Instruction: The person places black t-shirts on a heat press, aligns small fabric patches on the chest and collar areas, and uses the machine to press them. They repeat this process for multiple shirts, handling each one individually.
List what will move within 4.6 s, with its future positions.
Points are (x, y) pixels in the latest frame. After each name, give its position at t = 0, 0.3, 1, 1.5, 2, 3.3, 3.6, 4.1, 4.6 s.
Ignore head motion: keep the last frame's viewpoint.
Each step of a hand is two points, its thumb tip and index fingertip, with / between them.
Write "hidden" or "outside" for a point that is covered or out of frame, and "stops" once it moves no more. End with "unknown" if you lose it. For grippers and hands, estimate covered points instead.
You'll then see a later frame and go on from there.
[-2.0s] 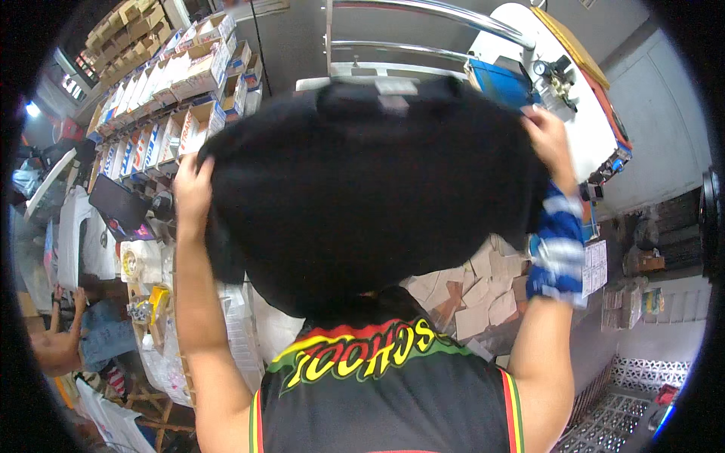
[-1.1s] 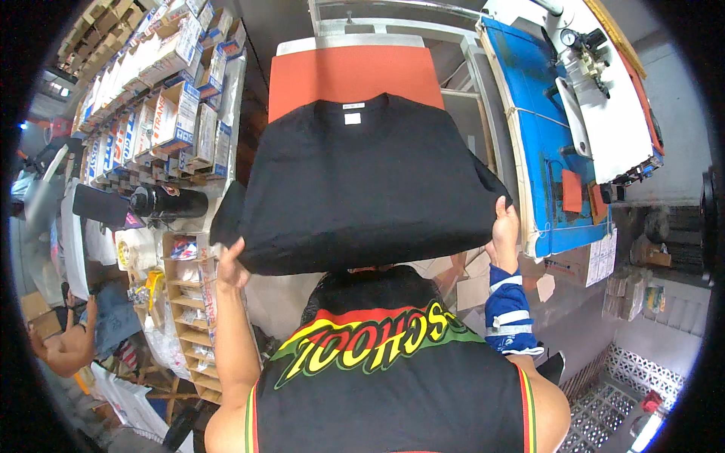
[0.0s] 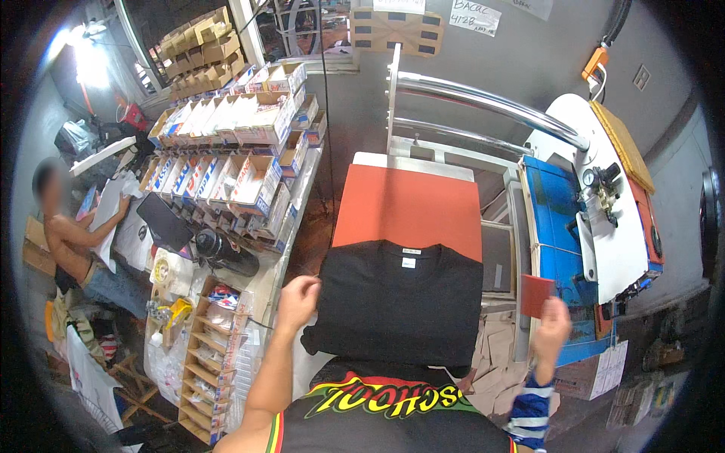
small red square pad: (537, 297) (386, 309) (419, 238) hidden hidden hidden hidden hidden hidden
left hand: (318, 288)/(318, 285) (381, 302)/(387, 288) (407, 232)/(414, 226) (398, 253)/(394, 245) (399, 252)/(395, 245) (198, 363)/(197, 360) (206, 350)/(205, 342) (206, 347)/(207, 341) (214, 356)/(215, 350)
right hand: (547, 304)/(546, 301) (406, 309)/(402, 309) (426, 253)/(429, 249) (424, 256)/(426, 248) (424, 255)/(426, 250) (397, 288)/(398, 284) (387, 297)/(391, 295) stops

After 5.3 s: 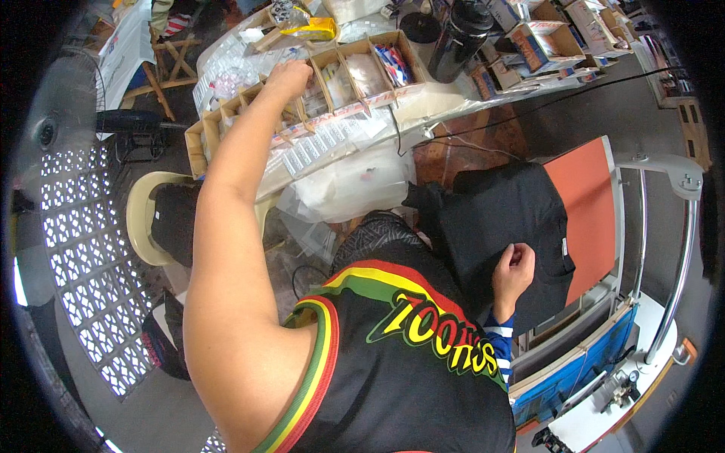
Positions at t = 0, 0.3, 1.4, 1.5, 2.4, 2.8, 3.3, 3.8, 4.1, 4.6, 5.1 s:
small blue and white label transfer: hidden hidden hidden hidden hidden hidden hidden (295, 77) (292, 77) (493, 253) (551, 251)
left hand: (298, 83)/(306, 79) (303, 93)/(304, 87) (301, 78)/(288, 68) (304, 74)/(289, 66) (294, 78)/(302, 73) (295, 80)/(301, 76) (302, 77)/(300, 73) (290, 68)/(287, 64) (287, 66)/(281, 63) (488, 229)/(487, 225) (531, 247)/(548, 242)
right hand: (511, 247)/(515, 248) (511, 248)/(515, 248) (487, 247)/(491, 247) (487, 247)/(491, 246) (487, 249)/(492, 247) (487, 248)/(491, 248) (487, 248)/(492, 247) (498, 254)/(502, 253) (498, 257)/(503, 256) (496, 262)/(494, 260) (550, 256)/(551, 256)

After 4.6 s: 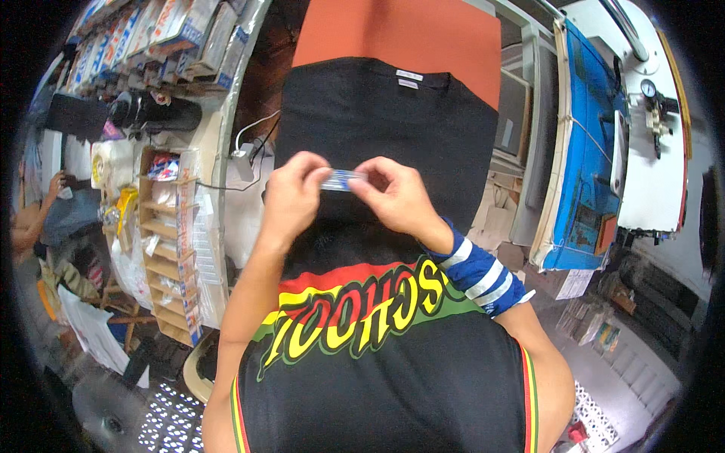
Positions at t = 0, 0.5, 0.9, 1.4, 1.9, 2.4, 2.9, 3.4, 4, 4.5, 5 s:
black t-shirt with flag patch on sleeve: hidden hidden hidden hidden hidden hidden hidden hidden hidden (344, 420) (361, 427)
small blue and white label transfer: (342, 180) (405, 97) (407, 97) (408, 95) (407, 94) (407, 93) (407, 93) (407, 93) hidden hidden hidden
blue and white sliding heat press head: (614, 147) (614, 147) (614, 147) (614, 147) (614, 147) (614, 147) (607, 144) (543, 135) (402, 139) (440, 298) (408, 411)
left hand: (319, 170)/(317, 167) (384, 120)/(391, 97) (383, 121)/(392, 96) (383, 119)/(392, 96) (381, 118)/(391, 96) (302, 81)/(308, 67) (275, 216)/(274, 221) (288, 247)/(290, 249) (329, 283)/(325, 268) (363, 309)/(353, 301) (342, 401)/(339, 404)
right hand: (355, 182)/(358, 179) (416, 99)/(422, 95) (406, 133)/(419, 108) (406, 132)/(419, 107) (407, 131)/(420, 106) (600, 171)/(603, 178) (625, 207)/(616, 219) (552, 188)/(626, 206) (449, 143)/(590, 132) (433, 140)/(536, 108) (327, 317)/(321, 315)

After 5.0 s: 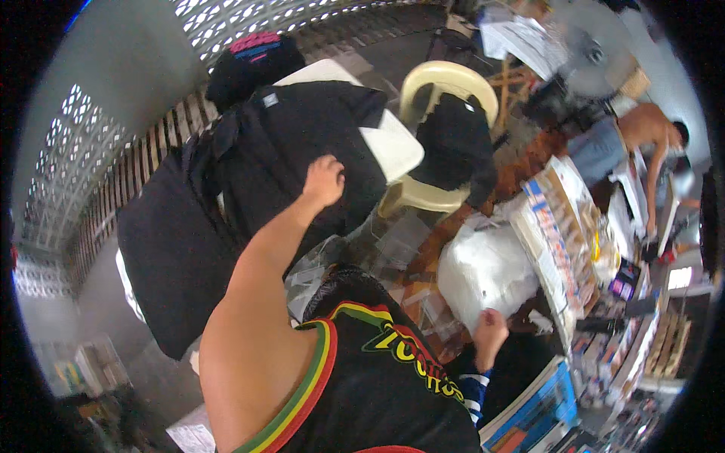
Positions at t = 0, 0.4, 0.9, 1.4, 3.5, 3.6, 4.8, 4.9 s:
black t-shirt with flag patch on sleeve: (300, 159) (289, 167) (287, 176) (282, 173) (316, 179) (316, 180) (328, 166) (327, 165)
left hand: (343, 178)/(341, 169) (320, 209)/(305, 187) (290, 178)/(286, 161) (296, 164)/(293, 148) (391, 184)/(397, 197) (392, 184)/(397, 197) (385, 170)/(385, 178) (385, 169)/(384, 178)
right hand: (486, 315)/(489, 312) (362, 226)/(363, 220) (309, 160)/(310, 146) (301, 151)/(295, 145) (426, 175)/(432, 174) (429, 176)/(435, 177) (385, 182)/(389, 178) (384, 181)/(389, 179)

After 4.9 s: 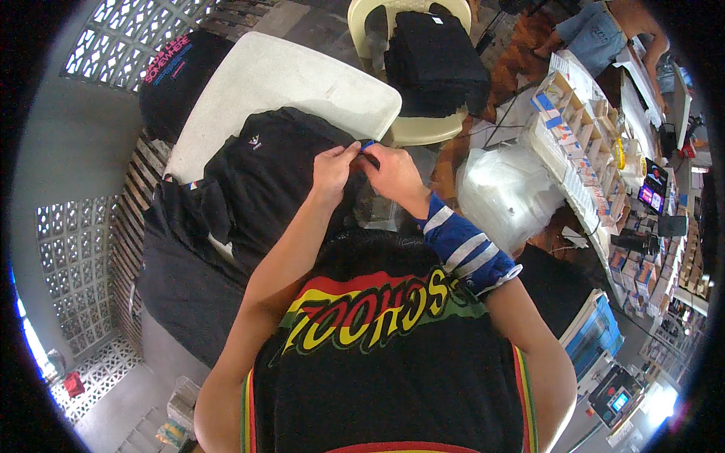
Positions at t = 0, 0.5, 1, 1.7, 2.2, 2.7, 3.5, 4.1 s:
black t-shirt with flag patch on sleeve: (283, 187) (284, 174) (312, 205) (381, 256) (423, 351) (451, 402) outside outside
left hand: (356, 143)/(360, 152) (341, 143)/(345, 152) (275, 157)/(285, 165) (443, 262)/(430, 275) (456, 334)/(466, 325) (455, 392)/(476, 372) outside outside
right hand: (360, 160)/(365, 154) (388, 147)/(384, 152) (506, 215)/(500, 214) (409, 293)/(417, 276) (453, 361)/(462, 363) (446, 364)/(451, 360) outside/(509, 447) outside

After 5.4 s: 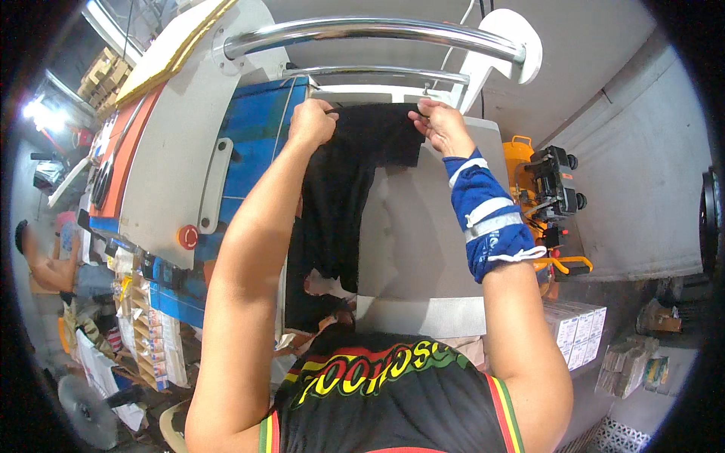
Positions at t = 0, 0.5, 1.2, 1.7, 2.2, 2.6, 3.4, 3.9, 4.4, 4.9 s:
black t-shirt with white neck tag: (247, 319) (247, 319) (247, 319) (247, 319) (247, 319) (247, 319) (247, 319) (258, 266) (257, 256) (257, 256)
black t-shirt with flag patch on sleeve: (340, 187) (353, 182) (348, 183) (332, 213) stops
blue and white sliding heat press head: (204, 181) (204, 181) (204, 181) (198, 187) (259, 201) (347, 204) (464, 195) (442, 221) (431, 223) (357, 232)
left hand: (329, 117)/(324, 107) (335, 152)/(338, 150) (359, 214)/(360, 203) (178, 254)/(160, 259) (261, 268)/(218, 259) (231, 317)/(225, 307) (223, 212)/(218, 198) (228, 213)/(227, 208) (359, 243)/(372, 236) (190, 218)/(195, 199)
right hand: (419, 104)/(419, 101) (422, 158)/(419, 156) (372, 181)/(390, 149) (458, 211)/(464, 194) (425, 273)/(423, 267) (398, 270)/(452, 234) (562, 265)/(587, 252) (557, 271)/(583, 256) (550, 265)/(580, 253) (398, 282)/(416, 278)

